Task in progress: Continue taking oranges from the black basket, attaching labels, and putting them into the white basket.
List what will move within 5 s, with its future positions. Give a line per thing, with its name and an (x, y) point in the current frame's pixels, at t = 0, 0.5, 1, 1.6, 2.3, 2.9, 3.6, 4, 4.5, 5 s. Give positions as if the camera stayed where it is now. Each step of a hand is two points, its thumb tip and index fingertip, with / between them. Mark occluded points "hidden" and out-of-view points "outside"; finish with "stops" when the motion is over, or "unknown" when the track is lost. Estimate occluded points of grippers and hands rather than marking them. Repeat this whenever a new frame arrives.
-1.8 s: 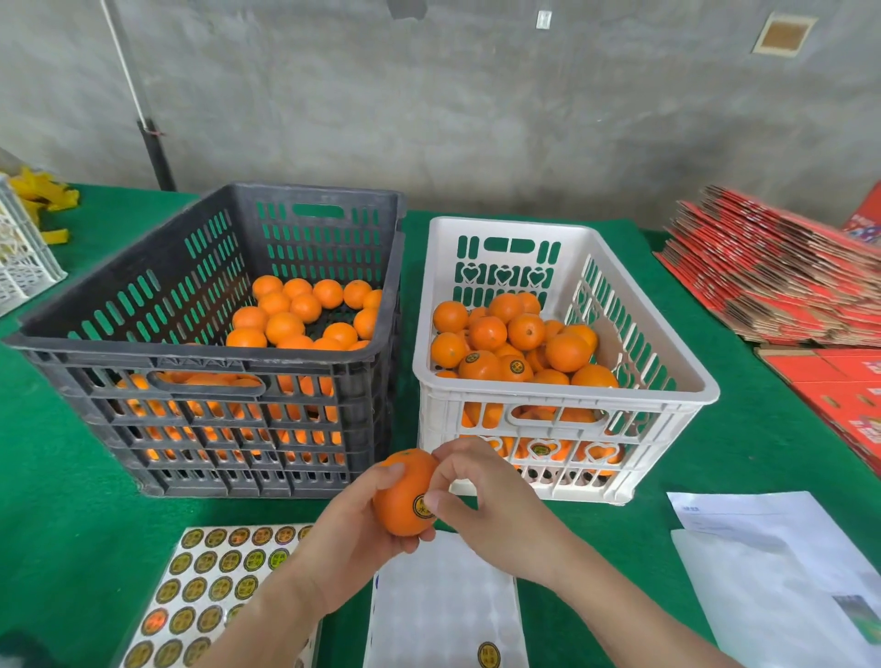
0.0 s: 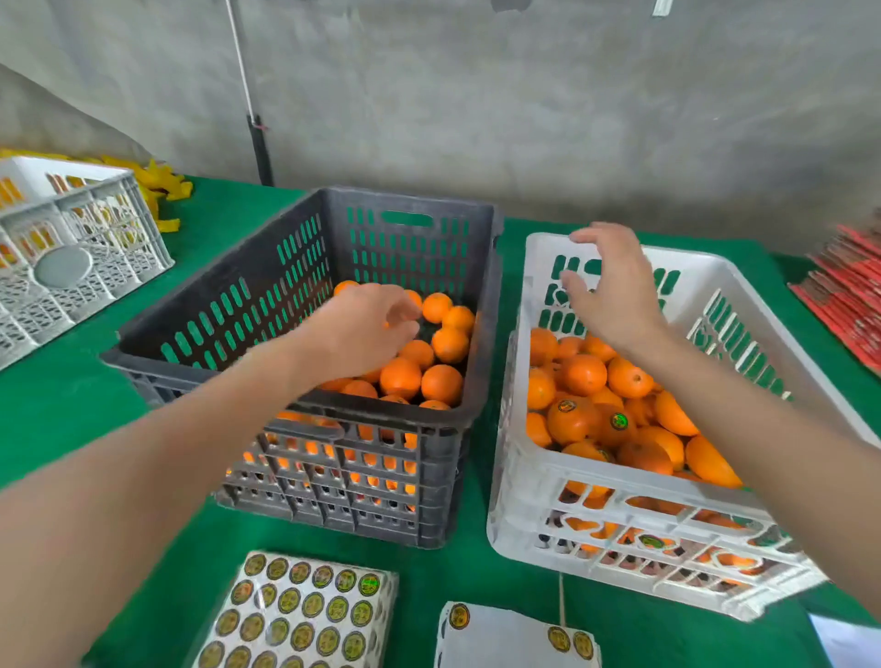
orange: hidden hidden (288, 293) (475, 491) (426, 570) (457, 575) (434, 571) (463, 582) (483, 589) (664, 339)
mostly used sticker sheet: (516, 645) (516, 645) (516, 645) (516, 645) outside outside outside stops
round holographic sticker: (458, 616) (458, 616) (458, 616) (458, 616) (458, 616) (487, 613) (507, 599) (484, 617) (502, 616) (692, 344)
left hand: (414, 321)/(419, 310) (242, 332)/(253, 341) (208, 310)/(230, 294) (488, 560)/(479, 476) (439, 571)/(416, 553) (473, 570)/(473, 565) (464, 634)/(457, 546) (482, 608)/(487, 559) (510, 610)/(495, 573) (599, 366)/(607, 361)

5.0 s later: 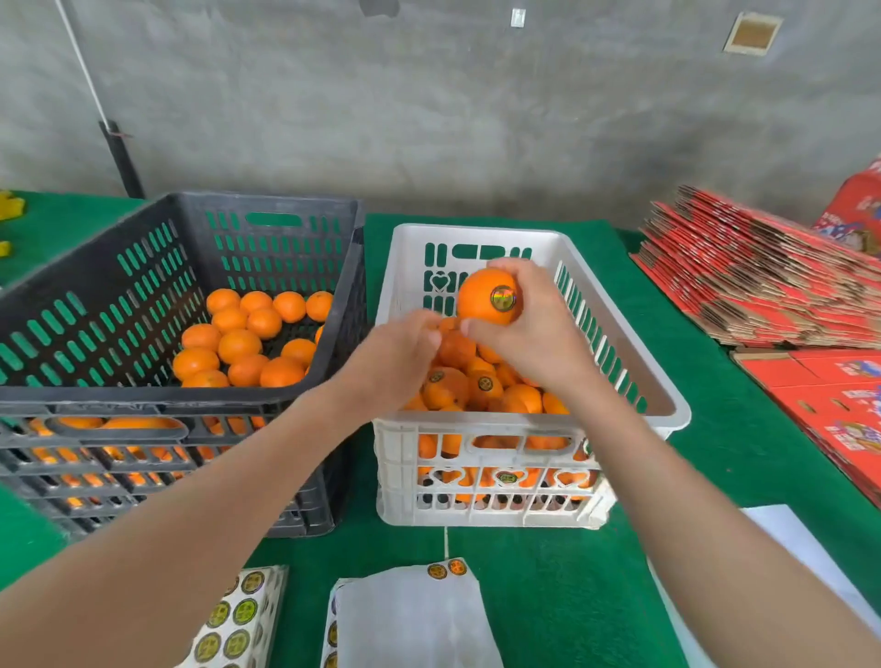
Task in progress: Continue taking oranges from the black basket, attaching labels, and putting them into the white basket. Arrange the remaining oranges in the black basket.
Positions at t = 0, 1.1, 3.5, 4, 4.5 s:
orange: (489, 299) hidden (462, 340) stops
round holographic sticker: (502, 298) hidden (530, 385) hidden hidden
left hand: (433, 327)/(445, 323) (171, 331)/(182, 326) unknown
right hand: (458, 325)/(481, 266) (357, 260)/(355, 248) unknown

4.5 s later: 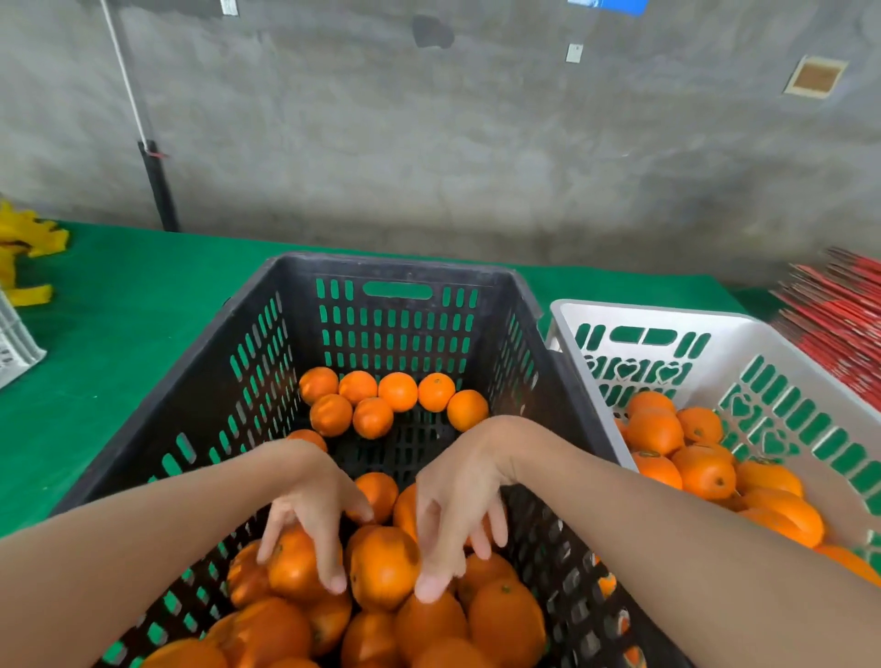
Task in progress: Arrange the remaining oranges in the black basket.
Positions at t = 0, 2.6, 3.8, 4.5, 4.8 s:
orange: (467, 409) (507, 543) (502, 536) stops
orange: (436, 391) (443, 526) stops
orange: (358, 388) (358, 388) (350, 437) hidden hidden
right hand: (389, 471)/(435, 464) (468, 493)/(457, 466) (439, 447)/(437, 439) (406, 457)/(406, 441) (426, 518)/(387, 479)

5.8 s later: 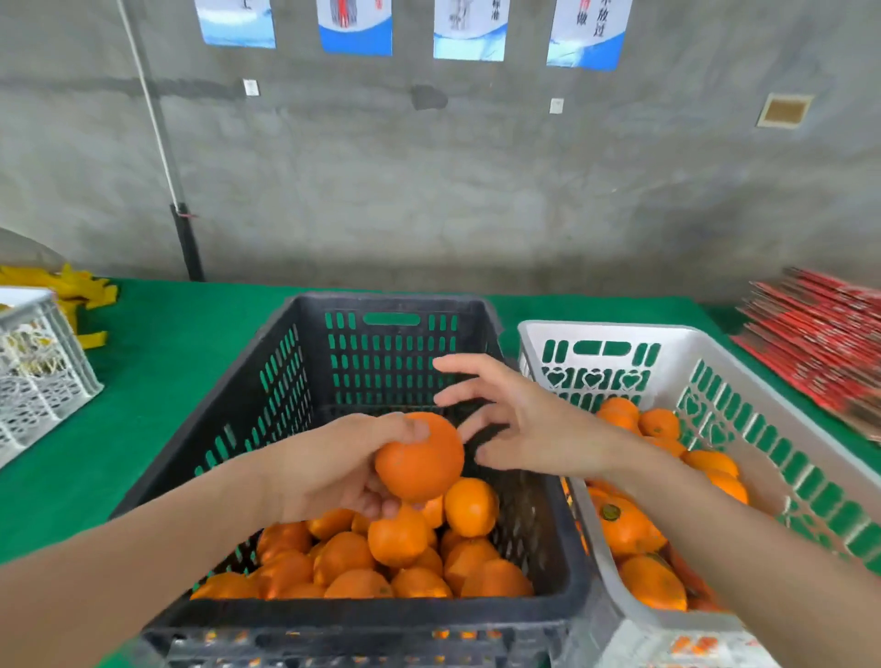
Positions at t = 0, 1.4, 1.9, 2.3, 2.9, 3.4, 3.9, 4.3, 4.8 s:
orange: (418, 456) outside outside outside outside outside outside outside outside
left hand: (446, 447)/(438, 452) outside outside outside outside outside outside outside outside
right hand: (471, 453)/(430, 368) outside outside outside outside outside outside outside outside

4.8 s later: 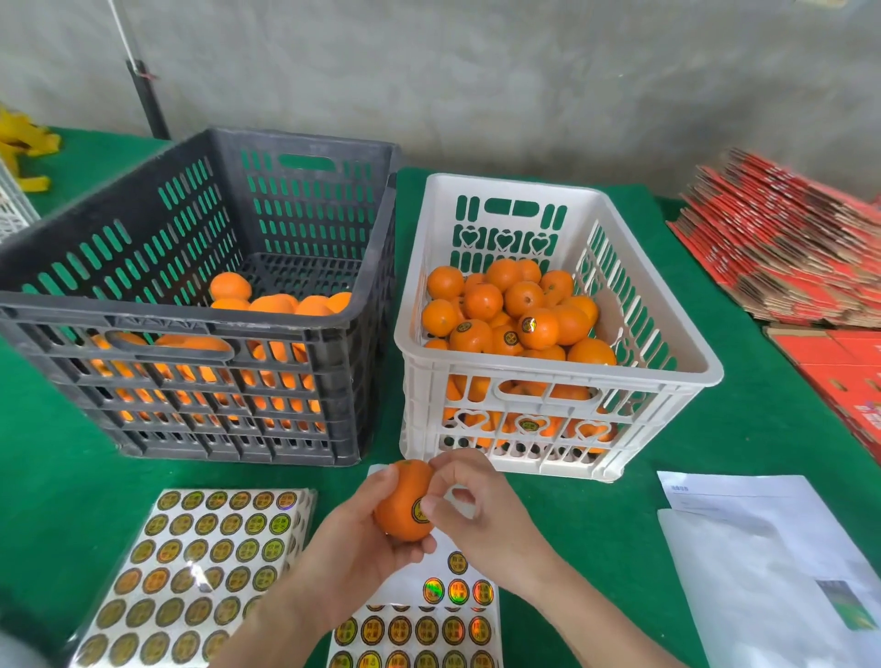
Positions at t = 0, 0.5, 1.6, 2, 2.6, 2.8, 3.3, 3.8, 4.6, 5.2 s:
orange: (406, 500) (417, 482) (556, 285) (543, 268) stops
orange: hidden hidden hidden hidden (329, 279) (301, 220) (419, 385) (433, 444) (341, 496) (388, 509)
mostly used sticker sheet: (434, 558) (434, 558) (434, 558) (434, 558) (434, 558) (434, 558) (434, 558) (434, 558) (425, 533) (448, 520)
round holographic sticker: hidden (358, 590) (358, 590) (358, 590) (358, 590) (358, 590) (358, 590) (358, 590) (358, 590) (394, 576)
left hand: (402, 471)/(431, 482) (423, 444)/(442, 450) (467, 308)/(468, 304) (314, 234)/(334, 219) (321, 307)/(332, 265) (305, 246)/(309, 201) (431, 408)/(444, 360) (443, 502)/(428, 398) (369, 507)/(346, 487) (405, 524)/(411, 503)
right hand: (415, 498)/(420, 505) (398, 511)/(423, 437) (552, 294)/(564, 274) (369, 254)/(358, 255) (352, 267)/(355, 278) (362, 279)/(359, 212) (418, 407)/(421, 327) (443, 402)/(427, 416) (417, 495)/(424, 459) (447, 472)/(445, 447)

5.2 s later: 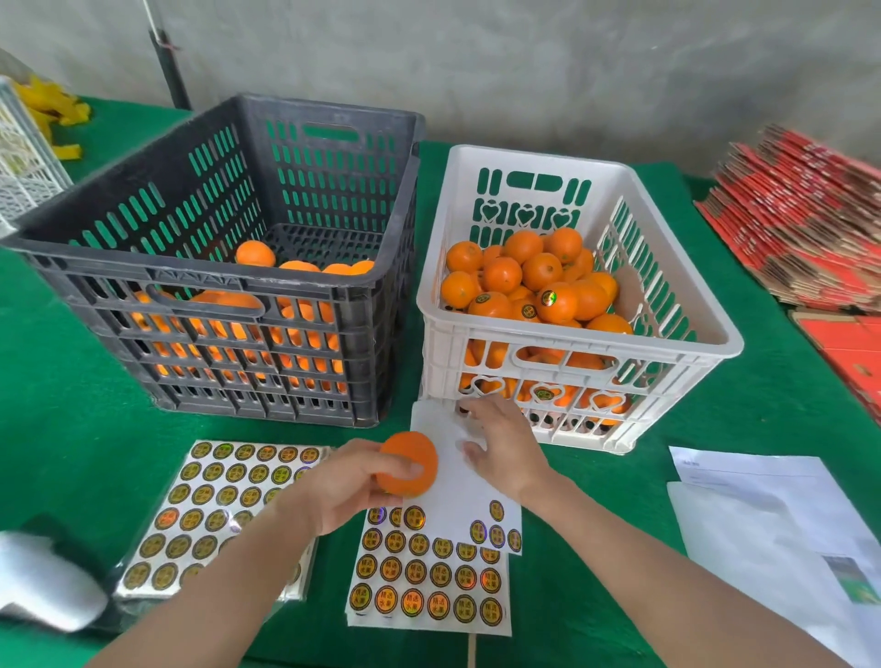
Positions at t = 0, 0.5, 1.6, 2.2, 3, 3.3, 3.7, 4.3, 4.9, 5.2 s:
orange: hidden hidden hidden hidden hidden hidden hidden (305, 203) (463, 315) (475, 375)
round holographic sticker: (413, 518) (423, 522) (429, 455) (433, 458) hidden hidden hidden hidden hidden hidden
left hand: (423, 475)/(428, 460) (429, 470)/(430, 465) (411, 421)/(439, 441) (423, 427)/(444, 431) (486, 280)/(489, 277) (503, 293)/(508, 282) (298, 220)/(305, 197) (304, 232)/(326, 182) (417, 344)/(436, 236) (503, 384)/(483, 371)
right hand: (462, 435)/(460, 412) (422, 503)/(417, 502) (424, 431)/(431, 441) (418, 435)/(425, 385) (587, 335)/(587, 327) (594, 339)/(586, 314) (344, 223)/(332, 199) (366, 230)/(348, 193) (442, 345)/(468, 262) (466, 414)/(473, 332)

